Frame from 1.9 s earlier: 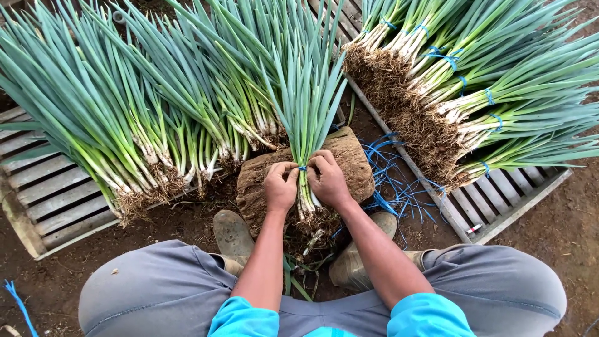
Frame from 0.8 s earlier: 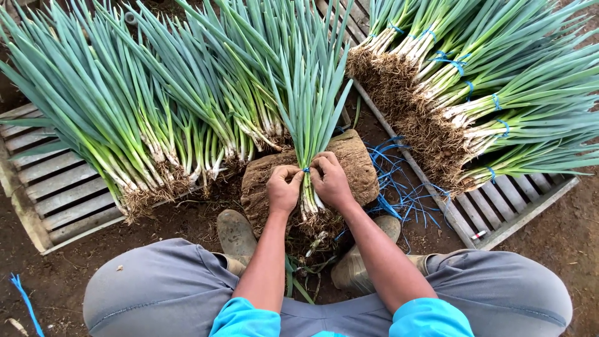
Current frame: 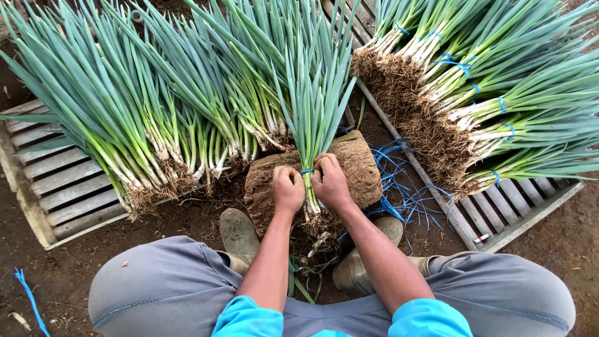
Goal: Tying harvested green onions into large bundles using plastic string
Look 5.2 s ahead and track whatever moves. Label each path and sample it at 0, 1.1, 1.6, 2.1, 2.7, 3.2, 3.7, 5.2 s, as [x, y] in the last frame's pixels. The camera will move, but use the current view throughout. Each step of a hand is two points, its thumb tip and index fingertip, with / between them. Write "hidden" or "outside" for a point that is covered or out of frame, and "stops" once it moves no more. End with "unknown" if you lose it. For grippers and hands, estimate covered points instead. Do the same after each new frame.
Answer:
green onion bundle tied with blue string: [309, 133] [332, 126] [320, 138] [327, 122] [466, 97] [540, 68] [539, 67] hidden
left hand: [299, 176]/[298, 178] [305, 152]/[306, 150] [328, 155]/[313, 138] [354, 156]/[327, 137] [428, 138]/[409, 106] [344, 169]/[343, 134] [336, 202]/[341, 162] unknown
right hand: [318, 172]/[316, 170] [323, 167]/[332, 150] [323, 192]/[320, 162] [320, 177]/[353, 133] [423, 125]/[463, 127] [500, 80]/[547, 89] [476, 89]/[542, 88] [299, 128]/[294, 114]

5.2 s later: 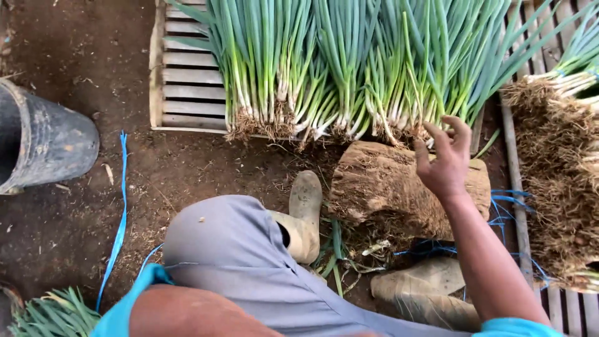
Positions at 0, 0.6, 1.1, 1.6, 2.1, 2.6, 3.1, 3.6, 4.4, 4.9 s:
untied bunch of green onions: [344, 56] [344, 56] [364, 52] [362, 58] [445, 117] [445, 132] [454, 132] [449, 146] [500, 139] [496, 137]
right hand: [420, 136]/[426, 121] [391, 146]/[392, 135] [385, 158]/[387, 149] [405, 165]/[410, 156] [414, 180]/[424, 171] [429, 199]/[429, 196] [418, 220]/[417, 215] [433, 192]/[429, 190] [440, 194]/[458, 180] [435, 191]/[458, 179]

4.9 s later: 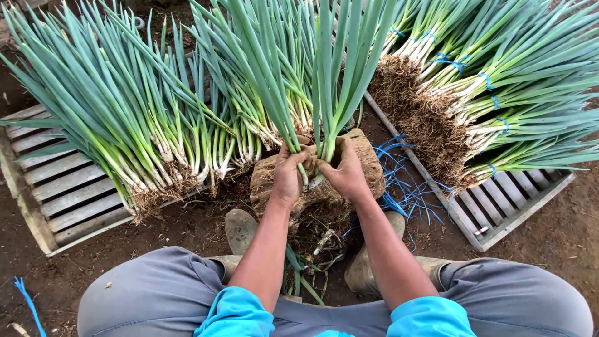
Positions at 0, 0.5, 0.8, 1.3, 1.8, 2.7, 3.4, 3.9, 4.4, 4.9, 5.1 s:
untied bunch of green onions: [307, 108] [301, 108] [297, 111] [291, 121] [292, 137] [294, 141] [255, 141] [260, 140] [276, 126] [286, 134] [292, 133]
left hand: [307, 154]/[305, 139] [295, 149]/[297, 135] [288, 149]/[289, 139] [278, 150]/[277, 141] [263, 148]/[261, 139] [250, 162]/[250, 160] [201, 152]/[205, 148] [213, 149]/[215, 143] [263, 148]/[269, 141] [281, 151]/[297, 159] [281, 153]/[302, 163]
right hand: [319, 163]/[330, 144] [313, 161]/[327, 142] [315, 161]/[327, 141] [316, 161]/[327, 141] [328, 154]/[340, 133] [303, 173]/[308, 158] [289, 171]/[283, 165] [289, 168]/[279, 165] [308, 171]/[293, 175] [292, 162]/[297, 151] [301, 158]/[308, 164]

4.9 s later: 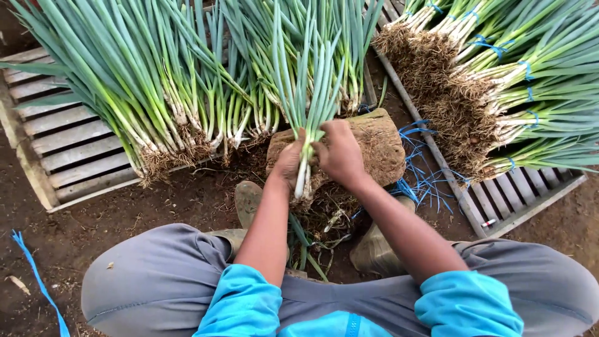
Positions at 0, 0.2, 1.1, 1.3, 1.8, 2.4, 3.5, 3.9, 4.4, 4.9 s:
untied bunch of green onions: [307, 112] [312, 112] [310, 100] [300, 103] [244, 95] [199, 102] [235, 94] [255, 88] [265, 94] [267, 96]
left hand: [300, 130]/[313, 140] [299, 132]/[318, 145] [317, 135]/[325, 150] [319, 140]/[319, 146] [310, 134]/[303, 123] [261, 124]/[256, 129] [282, 126]/[274, 123] [296, 122]/[293, 122] [290, 130]/[282, 119] [306, 135]/[286, 117]
right hand: [311, 142]/[317, 131] [320, 139]/[324, 146] [315, 134]/[316, 122] [321, 128]/[314, 113] [302, 165]/[301, 150] [309, 135]/[307, 118] [366, 97]/[362, 94] [344, 135]/[347, 119] [316, 157]/[315, 145] [311, 159]/[307, 145]

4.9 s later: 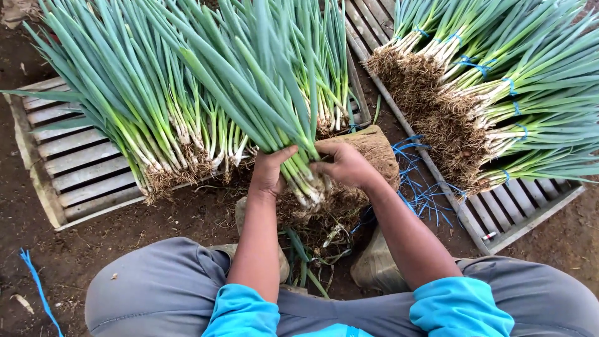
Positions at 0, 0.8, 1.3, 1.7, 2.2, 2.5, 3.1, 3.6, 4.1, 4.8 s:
untied bunch of green onions: [267, 112] [233, 115] [226, 126] [227, 122] [222, 125] [220, 126] [213, 127] [189, 138] [186, 138] [217, 143]
single green onion stalk: hidden [330, 85] [295, 95] stops
left hand: [306, 149]/[286, 132] [281, 150]/[261, 133] [272, 155]/[255, 140] [280, 148]/[261, 133] [269, 156]/[260, 138] [261, 146]/[260, 141] [261, 152]/[262, 130] [251, 149]/[234, 128] [252, 157]/[239, 135] [282, 147]/[286, 136]
right hand: [311, 172]/[306, 159] [331, 137]/[330, 126] [289, 160]/[284, 138] [292, 170]/[287, 147] [295, 165]/[289, 142] [303, 153]/[297, 130] [276, 175]/[270, 148] [285, 176]/[274, 149] [276, 184]/[276, 152] [301, 153]/[296, 141]

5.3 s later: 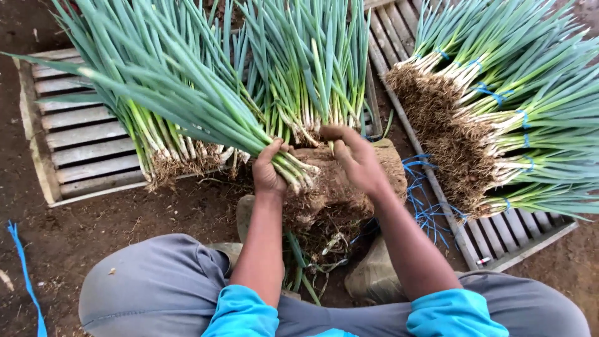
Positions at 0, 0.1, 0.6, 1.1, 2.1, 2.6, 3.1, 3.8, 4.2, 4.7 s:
untied bunch of green onions: [220, 117] [220, 115] [221, 123] [224, 121] [236, 118] [237, 114] [210, 115] [219, 113] [225, 120] [223, 112]
left hand: [280, 140]/[272, 136] [278, 139]/[272, 137] [268, 138]/[269, 132] [266, 136]/[265, 124] [274, 142]/[268, 123] [282, 143]/[278, 119] [264, 138]/[255, 123] [263, 140]/[262, 131] [276, 139]/[266, 131] [277, 140]/[268, 129]
right hand: [332, 138]/[319, 124] [329, 146]/[310, 139] [310, 160]/[312, 155] [311, 161]/[306, 163] [305, 183]/[306, 168] [306, 182]/[300, 162] [273, 196]/[276, 154] [302, 161]/[301, 152] [295, 176]/[294, 166] [297, 174]/[296, 169]

